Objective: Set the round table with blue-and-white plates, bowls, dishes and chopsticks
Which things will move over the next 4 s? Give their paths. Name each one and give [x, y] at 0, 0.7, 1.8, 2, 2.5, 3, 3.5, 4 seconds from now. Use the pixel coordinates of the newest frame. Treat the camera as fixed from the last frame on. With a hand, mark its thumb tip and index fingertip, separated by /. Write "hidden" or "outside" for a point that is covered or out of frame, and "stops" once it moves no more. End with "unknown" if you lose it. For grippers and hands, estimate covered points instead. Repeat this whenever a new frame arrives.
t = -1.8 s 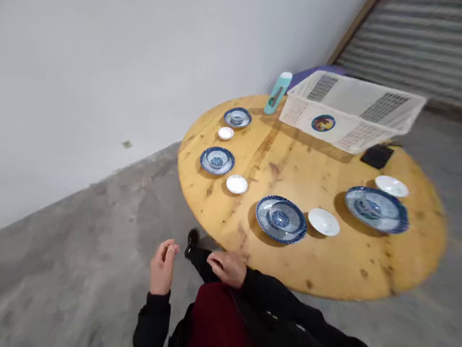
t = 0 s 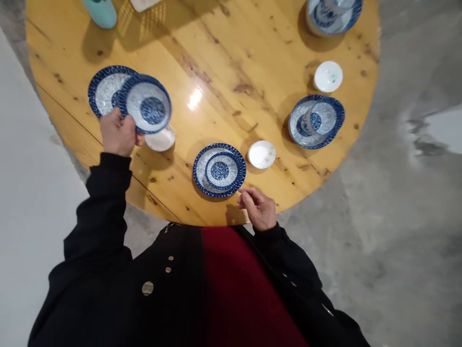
blue-and-white bowl: [147, 104] [219, 169] [237, 191] [267, 201] [327, 208] [342, 134] [304, 113] [297, 119]
left hand: [127, 112]/[132, 126] [209, 169]/[199, 157] [237, 190]/[234, 185] [276, 204]/[269, 203] [353, 215]/[336, 216] [372, 134]/[351, 137] [331, 107]/[313, 102] [321, 109]/[299, 108]
right hand: [244, 192]/[238, 192] [237, 170]/[241, 159] [260, 198]/[255, 197] [293, 211]/[285, 209] [371, 222]/[354, 220] [402, 133]/[390, 138] [354, 98]/[342, 88] [342, 100]/[331, 92]

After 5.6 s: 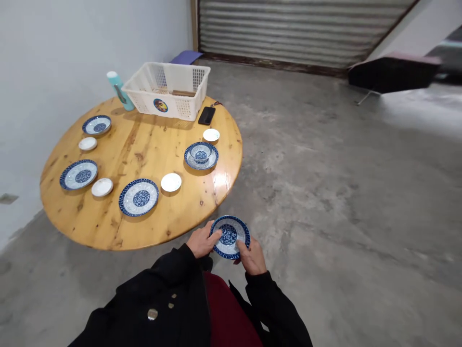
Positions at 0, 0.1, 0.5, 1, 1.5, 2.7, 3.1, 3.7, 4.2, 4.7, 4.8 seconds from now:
blue-and-white bowl: [230, 237] [230, 231] [237, 188] [215, 161] [202, 148] [201, 149] [219, 138] [246, 145] [258, 115] [254, 74] [251, 74]
left hand: [220, 231]/[220, 228] [221, 224]/[221, 223] [223, 181]/[227, 187] [203, 161]/[204, 165] [195, 154]/[194, 158] unknown
right hand: [236, 240]/[234, 239] [237, 232]/[235, 232] [241, 185]/[241, 189] [219, 159]/[218, 163] [211, 146]/[208, 149] [206, 150]/[202, 151] [224, 139]/[214, 138] [251, 143]/[243, 142] [263, 113]/[254, 116] unknown

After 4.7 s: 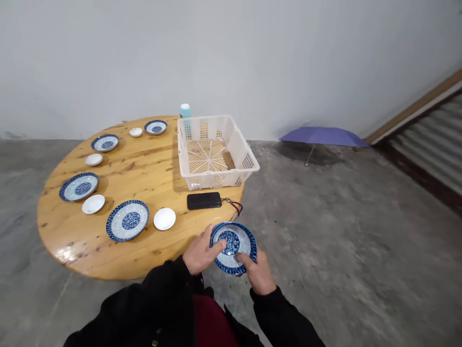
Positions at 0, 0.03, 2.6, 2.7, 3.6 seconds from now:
blue-and-white bowl: [233, 247] [234, 241] [194, 134] [193, 133] [175, 147]
left hand: [224, 241]/[222, 229] [224, 236]/[222, 225] [192, 135]/[192, 139] [196, 133]/[196, 137] [97, 240]/[105, 235]

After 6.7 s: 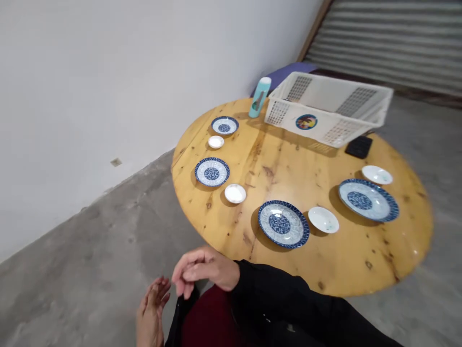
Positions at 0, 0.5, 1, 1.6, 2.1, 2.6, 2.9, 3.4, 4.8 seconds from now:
blue-and-white plate: [224, 125] [224, 125] [224, 125] [224, 125] [224, 125] [229, 120] [230, 116] [212, 170] [217, 168]
left hand: [152, 281]/[156, 280] [136, 233]/[144, 233] [146, 185]/[151, 191] [190, 132]/[191, 138] [214, 119]/[212, 123] [216, 120]/[217, 120] [214, 115]/[211, 117] [204, 156]/[198, 155] [217, 153]/[211, 154]
right hand: [185, 277]/[176, 283] [154, 247]/[155, 247] [161, 187]/[160, 189] [195, 176]/[197, 182] [186, 171]/[189, 176] [195, 173]/[196, 177] [206, 167]/[206, 172] [214, 171]/[210, 179] [221, 175]/[221, 180]

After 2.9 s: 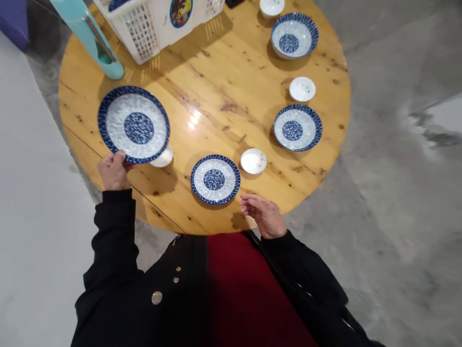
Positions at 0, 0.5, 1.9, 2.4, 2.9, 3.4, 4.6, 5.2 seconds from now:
blue-and-white plate: [134, 125] [225, 185] [211, 176] [224, 205] [312, 227] [354, 207] [295, 127] [290, 127]
left hand: [123, 152]/[126, 158] [204, 192]/[201, 201] [194, 170]/[191, 178] [203, 194]/[203, 198] [298, 215]/[294, 217] [344, 201]/[340, 210] [289, 131]/[275, 138] [285, 129]/[271, 134]
right hand: [248, 199]/[243, 199] [247, 186]/[248, 194] [231, 176]/[232, 176] [245, 211]/[244, 215] [351, 238]/[344, 243] [391, 212]/[379, 215] [318, 112]/[309, 105] [313, 112]/[304, 105]

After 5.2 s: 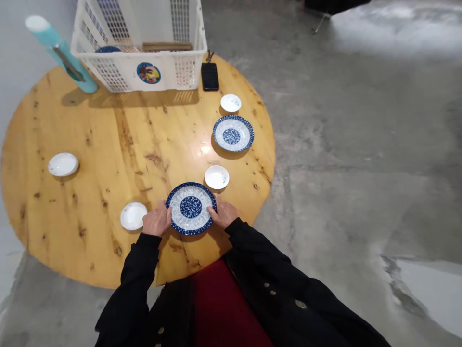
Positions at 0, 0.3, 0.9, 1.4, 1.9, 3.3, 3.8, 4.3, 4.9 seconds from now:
blue-and-white plate: [191, 208] [189, 208] [207, 229] [320, 236] [331, 199] [238, 131] [236, 136] [234, 137] [249, 136]
left hand: [171, 209]/[165, 206] [174, 207]/[169, 206] [185, 223]/[186, 223] [293, 226]/[289, 227] [310, 192]/[305, 198] [233, 141]/[227, 150] [230, 145]/[225, 154] [226, 143]/[219, 151] [239, 139]/[231, 147]
right hand: [209, 208]/[214, 196] [205, 207]/[209, 209] [226, 230]/[223, 225] [346, 241]/[330, 236] [349, 197]/[337, 201] [245, 122]/[242, 120] [241, 124]/[232, 118] [239, 124]/[236, 125] [252, 123]/[250, 124]

